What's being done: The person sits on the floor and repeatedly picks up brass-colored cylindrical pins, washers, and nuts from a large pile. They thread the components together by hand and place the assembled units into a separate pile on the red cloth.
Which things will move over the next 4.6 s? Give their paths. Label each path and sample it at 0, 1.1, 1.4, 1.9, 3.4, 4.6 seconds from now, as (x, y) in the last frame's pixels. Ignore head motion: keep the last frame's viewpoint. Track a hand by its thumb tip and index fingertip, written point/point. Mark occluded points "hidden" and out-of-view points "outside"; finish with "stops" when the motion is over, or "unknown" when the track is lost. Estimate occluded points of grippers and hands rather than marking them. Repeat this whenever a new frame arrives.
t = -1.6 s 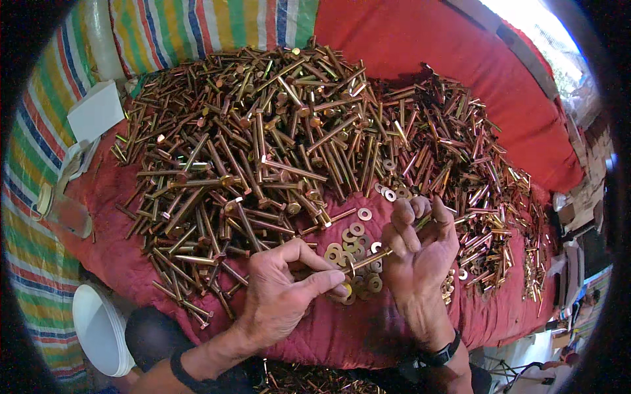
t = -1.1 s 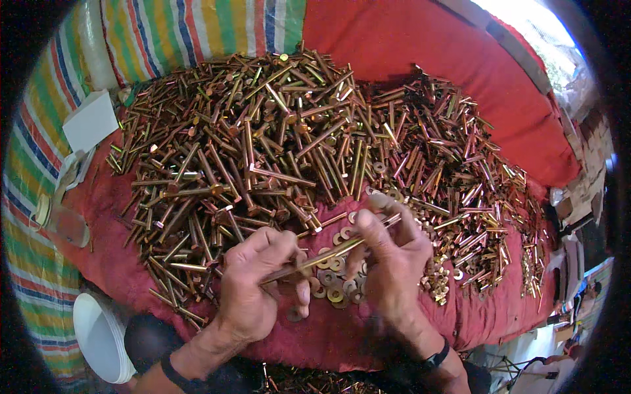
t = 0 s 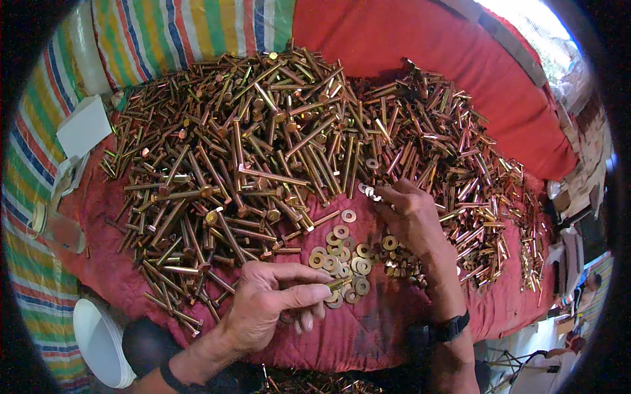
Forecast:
long brass hex bolt: (325, 287) (293, 289) (318, 279) (317, 273) (302, 345) (302, 345)
left hand: (321, 290)/(327, 282) (302, 279)/(305, 294) (312, 288)/(307, 280) (303, 278)/(308, 279) (309, 242)/(316, 226) (318, 242)/(322, 231)
right hand: (382, 206)/(382, 193) (336, 289)/(329, 266) (337, 277)/(337, 263) (329, 287)/(331, 254) (424, 203)/(424, 194) (355, 223)/(355, 204)

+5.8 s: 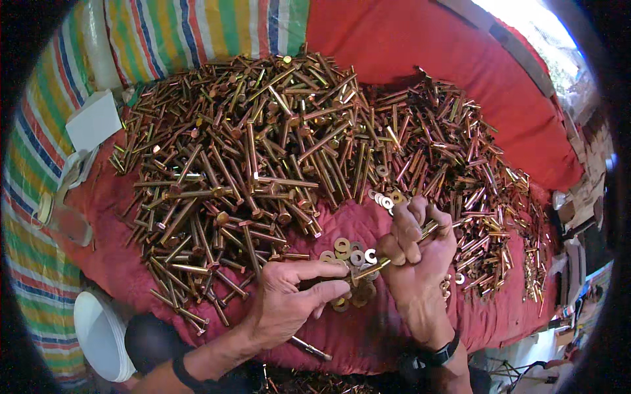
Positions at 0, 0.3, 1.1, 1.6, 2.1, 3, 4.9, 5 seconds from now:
long brass hex bolt: (367, 271) (357, 271) (343, 260) (320, 279) (324, 284) (263, 226) (339, 290) (340, 296)
brass sleeve tube: (426, 231) (398, 249) (366, 249) hidden hidden hidden hidden hidden
left hand: (343, 286)/(346, 274) (323, 267)/(335, 274) (346, 269)/(348, 254) (311, 288)/(314, 274) (313, 294)/(315, 277) (265, 235)/(265, 214) (348, 300)/(351, 276) (351, 304)/(354, 281)
right hand: (439, 203)/(426, 217) (416, 220)/(381, 229) (323, 252)/(340, 219) (321, 296)/(320, 262) (329, 300)/(319, 270) (372, 326)/(393, 308) (349, 359)/(356, 345) (364, 348)/(372, 333)

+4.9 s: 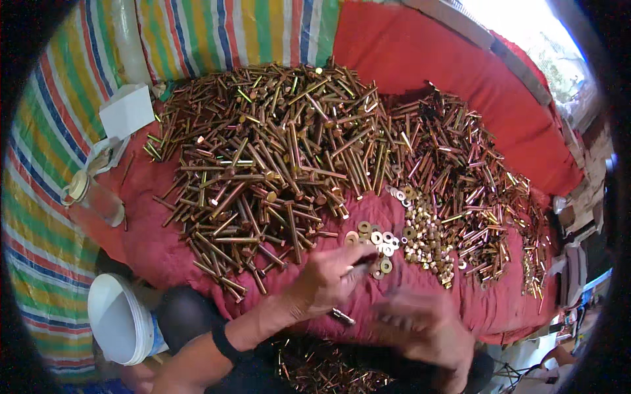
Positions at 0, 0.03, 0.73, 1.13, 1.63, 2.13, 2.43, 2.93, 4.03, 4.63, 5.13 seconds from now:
long brass hex bolt: (363, 261) (364, 266) (370, 277) (365, 269) (358, 275) (355, 266) (371, 266) (369, 276) (375, 286) (374, 286) (369, 282)
brass cylindrical pin: hidden hidden hidden hidden (379, 219) (427, 187) (402, 275) (390, 279) (391, 290) (388, 290) (412, 278)
left hand: (370, 269)/(373, 249) (372, 273)/(375, 253) (376, 286)/(382, 270) (373, 279)/(371, 260) (366, 283)/(373, 268) (364, 277)/(371, 266) (376, 275)/(383, 263) (388, 280)/(388, 270) (386, 274)/(375, 276) (385, 277)/(376, 277) (393, 278)/(394, 261)
right hand: (370, 321)/(376, 309) (385, 308)/(391, 295) (387, 179)/(389, 169) (389, 225)/(395, 216) (383, 231)/(392, 225) (442, 211)/(434, 210) (407, 294)/(412, 281) (397, 301)/(402, 280) (404, 298)/(400, 286) (402, 301)/(400, 299) (423, 282)/(419, 286)

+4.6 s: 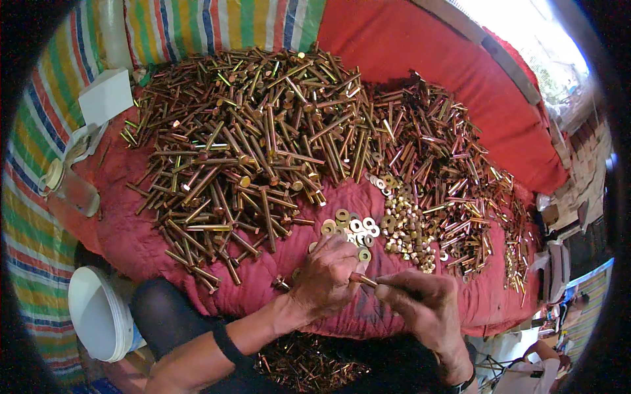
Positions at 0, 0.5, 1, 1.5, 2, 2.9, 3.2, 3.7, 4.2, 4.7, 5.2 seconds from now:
long brass hex bolt: (353, 277) (348, 272) (352, 254) (355, 262) (357, 274) (355, 273) (348, 259) (358, 260) (372, 271) (321, 253) (316, 249)
brass cylindrical pin: (368, 282) (393, 269) (404, 268) (375, 272) (373, 279) (373, 284) (402, 275) hidden hidden hidden hidden
left hand: (365, 267)/(355, 267) (373, 268)/(374, 251) (378, 269)/(385, 228) (366, 261)/(385, 241) (378, 271)/(386, 254) (373, 272)/(380, 250) (374, 264)/(372, 245) (362, 266)/(365, 257) (367, 273)/(377, 258) (332, 224)/(345, 227) (323, 223)/(339, 228)
right hand: (382, 293)/(380, 291) (405, 273)/(401, 278) (416, 276)/(411, 277) (381, 288)/(384, 271) (395, 317)/(381, 284) (380, 297)/(376, 288) (413, 288)/(405, 284) (442, 236)/(451, 211) (398, 177)/(399, 171) (385, 196)/(386, 184) (375, 192)/(378, 181)

